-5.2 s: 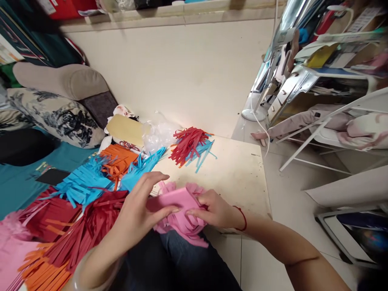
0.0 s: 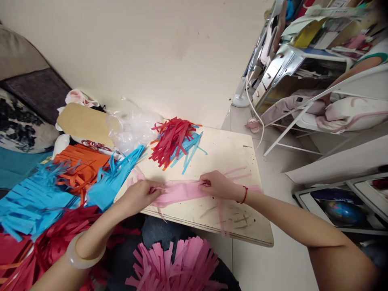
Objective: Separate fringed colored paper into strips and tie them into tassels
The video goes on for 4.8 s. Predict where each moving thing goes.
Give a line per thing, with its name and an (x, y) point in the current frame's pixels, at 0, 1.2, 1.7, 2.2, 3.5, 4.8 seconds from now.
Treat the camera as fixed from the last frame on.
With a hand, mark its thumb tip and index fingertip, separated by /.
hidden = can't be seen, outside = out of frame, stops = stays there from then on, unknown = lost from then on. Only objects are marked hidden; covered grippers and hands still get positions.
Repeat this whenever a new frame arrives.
pink fringed paper sheet: (182, 191) (190, 192) (188, 193) (191, 192) (185, 191) (187, 188)
left hand: (164, 189)/(162, 195) (189, 214)/(194, 195) (189, 216)/(194, 196) (184, 208)/(189, 194) (172, 189)/(168, 196) (175, 193)/(179, 191)
right hand: (205, 186)/(210, 188) (202, 187)/(208, 192) (201, 185)/(207, 192) (202, 188)/(205, 183) (201, 185)/(207, 192) (199, 191)/(199, 192)

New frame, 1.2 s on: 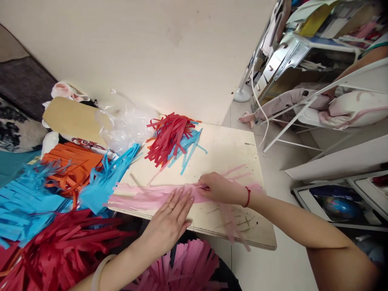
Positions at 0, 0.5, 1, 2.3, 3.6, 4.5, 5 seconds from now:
pink fringed paper sheet: (189, 194) (187, 195) (190, 194) (183, 192) (185, 189) (184, 187) (189, 188)
left hand: (188, 217)/(193, 197) (187, 218)/(193, 198) (183, 211)/(187, 195) (170, 191)/(166, 198) (173, 195)/(177, 193) (168, 187)/(169, 185) (175, 192)/(177, 194)
right hand: (201, 188)/(208, 193) (200, 186)/(206, 193) (201, 190)/(204, 184) (200, 186)/(207, 193) (198, 192)/(198, 193) (200, 184)/(196, 183) (211, 192)/(202, 188)

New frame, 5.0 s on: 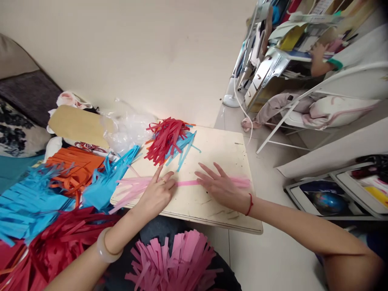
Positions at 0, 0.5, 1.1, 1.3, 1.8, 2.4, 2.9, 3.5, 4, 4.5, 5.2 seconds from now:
pink fringed paper sheet: (186, 184) (181, 184) (180, 185) (180, 185) (179, 184) (183, 186) (179, 210) (175, 203) (153, 205) (156, 202) (161, 184)
left hand: (173, 187)/(175, 189) (177, 187)/(180, 187) (165, 188)/(163, 189) (165, 187)/(162, 190) (166, 192)/(173, 189) (176, 188)/(182, 185) (160, 179)/(162, 172) (140, 178)/(149, 179) (128, 171)/(139, 170) (134, 167)/(145, 172) (165, 185)/(168, 186)
right hand: (205, 186)/(197, 183) (187, 186)/(188, 187) (196, 180)/(197, 182) (197, 180)/(199, 183) (196, 184)/(187, 183) (185, 192)/(187, 189) (164, 204)/(158, 202) (152, 193)/(154, 194) (120, 123)/(123, 119) (125, 114)/(125, 121) (169, 182)/(170, 173)

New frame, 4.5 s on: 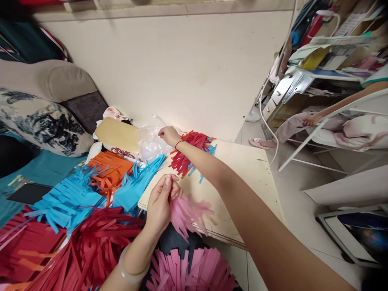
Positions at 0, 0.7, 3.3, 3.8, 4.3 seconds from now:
stack of pink fringed paper: (189, 273) (189, 273) outside outside outside
pink fringed paper sheet: (185, 212) (191, 194) (184, 171) stops
left hand: (169, 176)/(176, 182) (195, 196)/(196, 197) unknown
right hand: (157, 128)/(156, 133) (201, 194)/(202, 185) outside (188, 288)/(188, 281) outside/(166, 280)

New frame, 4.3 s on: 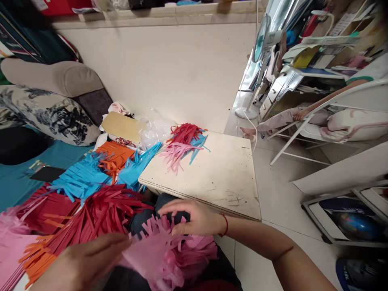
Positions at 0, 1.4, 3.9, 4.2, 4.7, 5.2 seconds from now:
stack of pink fringed paper: (185, 255) (176, 244) stops
pink fringed paper sheet: (149, 253) (182, 156) (179, 166) (187, 167) (185, 161) (181, 167)
left hand: (117, 252)/(135, 244) (156, 167)/(158, 166) (147, 162)/(147, 158) (191, 179)/(184, 155) (178, 181)/(168, 159) (157, 166)/(161, 159)
right hand: (169, 239)/(157, 214) (197, 152)/(193, 147) (200, 156)/(190, 154) (202, 160)/(190, 158) (200, 153)/(185, 148) (204, 159)/(192, 155)

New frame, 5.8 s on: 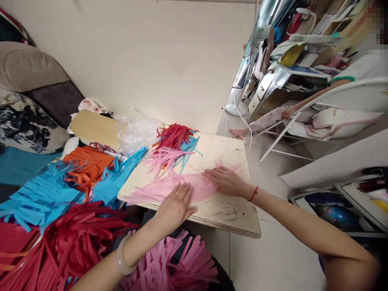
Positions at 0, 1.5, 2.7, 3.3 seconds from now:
pink fringed paper sheet: (191, 188) (193, 196) (185, 193) (191, 192)
left hand: (196, 210)/(195, 189) (182, 214)/(190, 204) (172, 192)/(170, 197) (182, 209)/(184, 194)
right hand: (217, 179)/(204, 174) (226, 197)/(222, 180) (202, 187)/(204, 192) (200, 201)/(200, 195)

